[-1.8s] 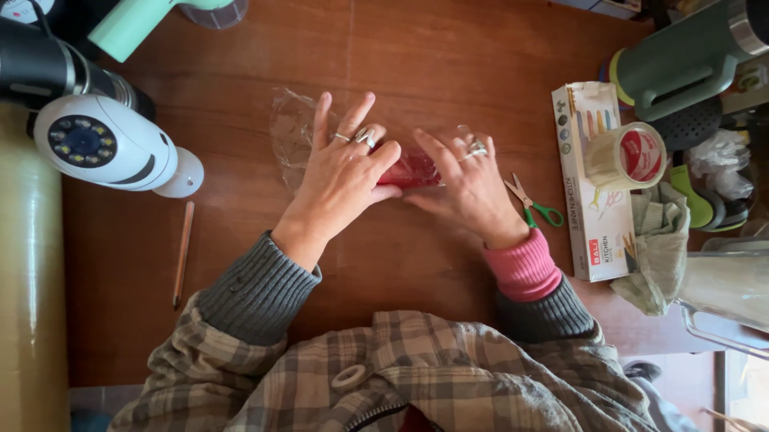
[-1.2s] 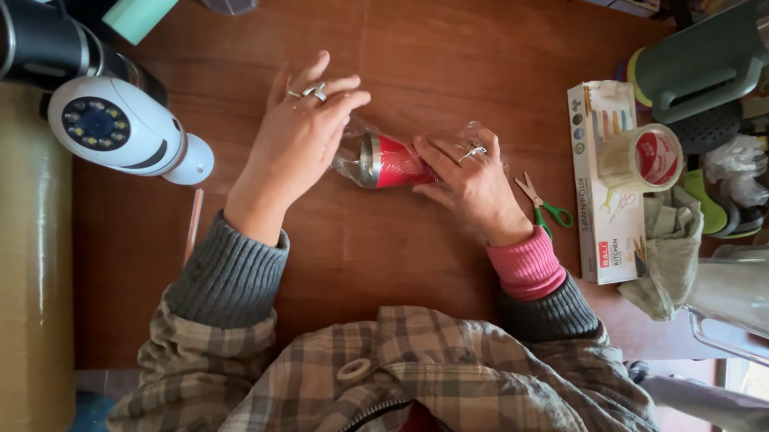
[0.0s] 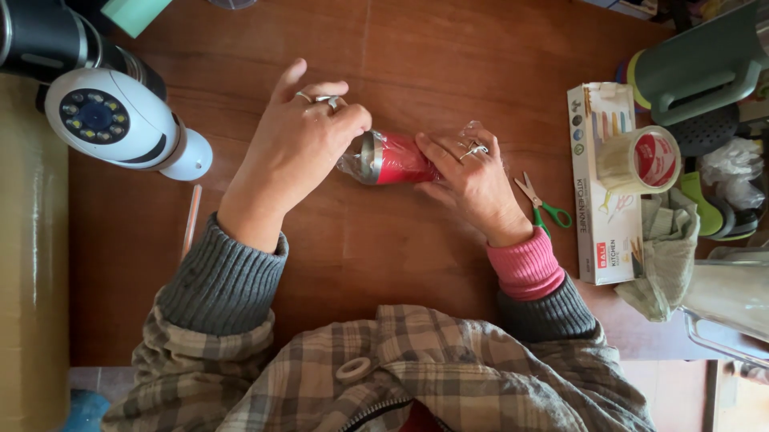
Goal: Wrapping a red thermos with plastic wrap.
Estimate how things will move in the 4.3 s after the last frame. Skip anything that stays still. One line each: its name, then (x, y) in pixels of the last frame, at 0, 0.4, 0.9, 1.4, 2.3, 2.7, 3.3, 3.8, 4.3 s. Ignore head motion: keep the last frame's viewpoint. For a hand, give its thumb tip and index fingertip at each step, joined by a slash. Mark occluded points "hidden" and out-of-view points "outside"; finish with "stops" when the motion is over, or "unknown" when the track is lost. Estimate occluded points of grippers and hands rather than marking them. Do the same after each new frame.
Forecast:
sheet of clear plastic wrap: (379, 156) (380, 156) (380, 156) (380, 155) (382, 156) (383, 156) (394, 144) (391, 148) (401, 150)
left hand: (354, 129)/(351, 132) (368, 148)/(350, 153) (367, 149)/(357, 149) (364, 134)/(362, 138) (367, 133)/(362, 138) (361, 145)/(357, 151) (378, 138)/(382, 109) (410, 207)/(413, 126) (406, 181)/(414, 101)
right hand: (423, 192)/(420, 138) (424, 192)/(420, 137) (422, 191)/(420, 137) (422, 193)/(420, 139) (424, 191)/(420, 136) (424, 189)/(420, 135) (424, 178)/(438, 115) (423, 179)/(443, 111) (424, 174)/(443, 111)

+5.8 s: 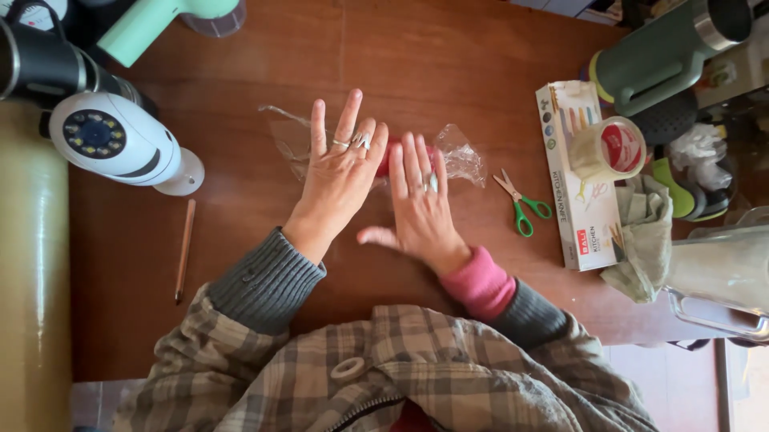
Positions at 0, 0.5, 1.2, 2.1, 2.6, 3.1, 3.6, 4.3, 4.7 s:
red thermos cup with steel rim: (388, 161) (406, 160) (401, 123) (344, 103) (347, 122) (340, 121) (324, 113) (377, 147) (369, 140)
sheet of clear plastic wrap: (382, 157) (391, 157) (375, 121) (343, 97) (350, 109) (342, 116) (328, 111) (381, 112) (374, 110)
left hand: (376, 158)/(382, 120) (385, 186)/(382, 128) (404, 184)/(369, 187) (333, 95)/(334, 78) (348, 110)/(349, 95) (325, 103)/(339, 96) (308, 96)/(322, 89) (389, 150)/(384, 125) (369, 128)/(377, 124)
right hand: (356, 247)/(397, 147) (401, 161)/(401, 110) (405, 166)/(408, 95) (404, 165)/(452, 89) (411, 168)/(378, 175) (364, 228)/(365, 219) (376, 248)/(376, 242) (373, 230)/(366, 195) (368, 211)/(386, 229)

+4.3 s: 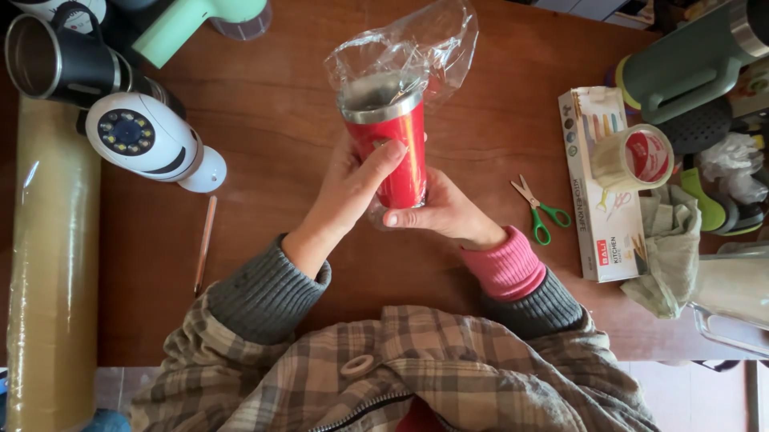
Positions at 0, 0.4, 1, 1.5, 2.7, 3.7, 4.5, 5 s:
red thermos cup with steel rim: (392, 144) (383, 136) (389, 153) (416, 169) (410, 147) (409, 157) stops
sheet of clear plastic wrap: (396, 108) (389, 106) (405, 116) (434, 131) (421, 117) (418, 138) (424, 136) (414, 123)
left hand: (402, 147)/(399, 122) (383, 124)/(392, 120) (385, 126)/(412, 140) (426, 186)/(431, 161) (432, 195)/(410, 124) (424, 212)/(397, 151) (406, 170)/(403, 121) (395, 135)/(386, 81)
right hand: (386, 228)/(380, 192) (380, 208)/(398, 227) (400, 213)/(401, 223) (413, 187)/(414, 204) (392, 209)/(404, 162) (385, 199)/(391, 164) (474, 132)/(433, 118) (451, 125)/(451, 123)

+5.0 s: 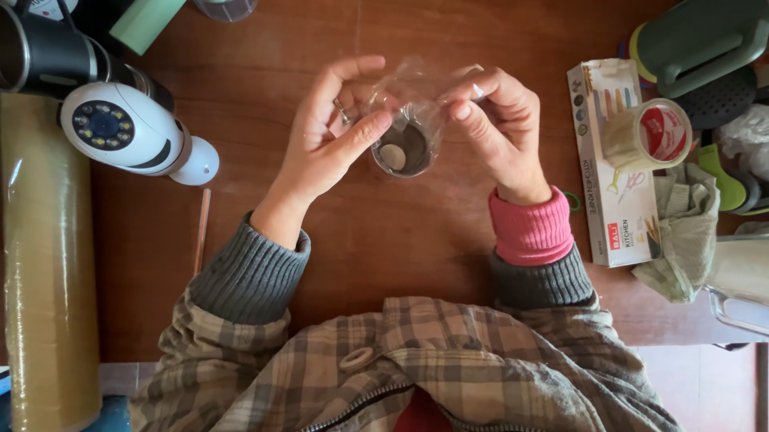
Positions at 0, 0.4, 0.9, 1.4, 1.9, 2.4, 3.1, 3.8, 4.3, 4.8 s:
sheet of clear plastic wrap: (412, 109) (414, 115) (411, 129) (411, 118) (409, 124) (416, 113) (433, 121) (436, 133) (436, 128) (425, 128)
left hand: (392, 123)/(381, 65) (374, 109)/(370, 43) (381, 70)/(429, 88) (400, 86)/(401, 51) (296, 64)/(402, 94) (404, 120)/(396, 111) (412, 124)/(405, 115) (421, 131)/(416, 128) (421, 128)/(413, 118) (424, 116)/(415, 108)
right hand: (450, 110)/(451, 108) (469, 111)/(472, 110) (450, 136)/(454, 130) (470, 134)/(476, 130) (553, 51)/(532, 43) (437, 133)/(456, 122) (503, 146)/(433, 69) (415, 137)/(419, 141) (477, 207)/(405, 110) (430, 131)/(434, 155)

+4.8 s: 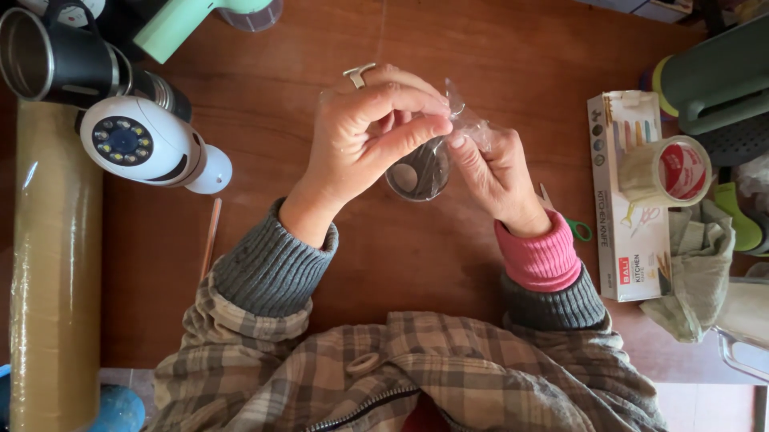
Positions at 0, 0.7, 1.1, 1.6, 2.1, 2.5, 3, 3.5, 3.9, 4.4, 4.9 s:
red thermos cup with steel rim: (417, 168) (417, 168) (417, 168) (417, 168) (425, 173) (428, 184) stops
sheet of clear plastic wrap: (447, 139) (449, 143) (459, 158) (450, 152) (451, 140) (447, 143) (445, 152) (437, 152) (426, 170) stops
left hand: (448, 129)/(440, 121) (456, 132)/(448, 124) (467, 153)/(462, 138) (417, 221)/(423, 96) (445, 210)/(445, 142) (430, 173)/(437, 165) (425, 153)/(434, 167) (415, 153)/(431, 160) (414, 145)/(433, 145) (407, 148)/(437, 146) (391, 122)/(401, 132)
right hand: (450, 140)/(452, 164) (463, 147)/(438, 152) (435, 165)/(444, 162) (428, 153)/(426, 138) (439, 138)/(434, 137) (449, 129)/(444, 133) (480, 115)/(470, 143) (463, 102)/(474, 137) (430, 121)/(449, 154) (423, 133)/(440, 161) (423, 131)/(442, 166)

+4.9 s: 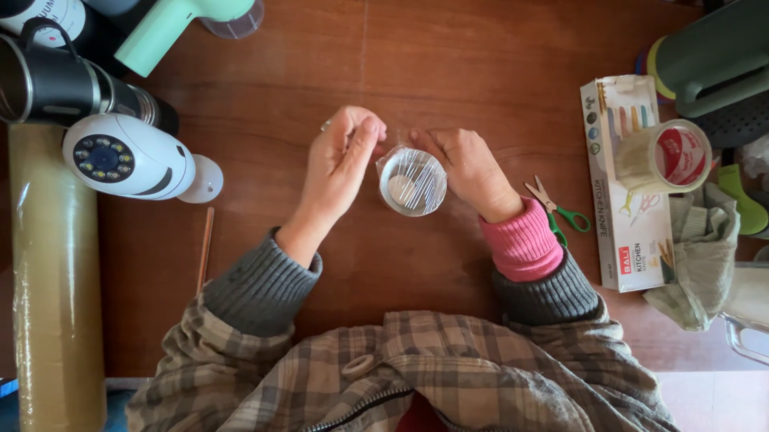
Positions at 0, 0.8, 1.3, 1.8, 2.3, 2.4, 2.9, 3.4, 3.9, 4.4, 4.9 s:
red thermos cup with steel rim: (412, 181) (412, 181) (414, 182) (418, 182) (416, 184) (416, 184) (414, 185) (417, 181) (413, 184) (398, 183) (411, 164)
left hand: (371, 125)/(384, 135) (426, 199)/(411, 142) (446, 218)/(420, 148) (446, 225)/(416, 150) (435, 220)/(415, 149) (434, 219)/(416, 150) (429, 216)/(421, 145) (430, 218)/(417, 147) (428, 221)/(422, 146) (410, 245)/(416, 151) (381, 192)/(382, 120)
right hand: (408, 133)/(430, 166) (408, 134)/(432, 165) (414, 137)/(433, 166) (438, 243)/(395, 147) (343, 234)/(334, 133) (338, 224)/(338, 122) (379, 155)/(380, 85) (418, 97)/(388, 82) (408, 157)/(377, 96) (419, 223)/(407, 113) (419, 200)/(437, 104)

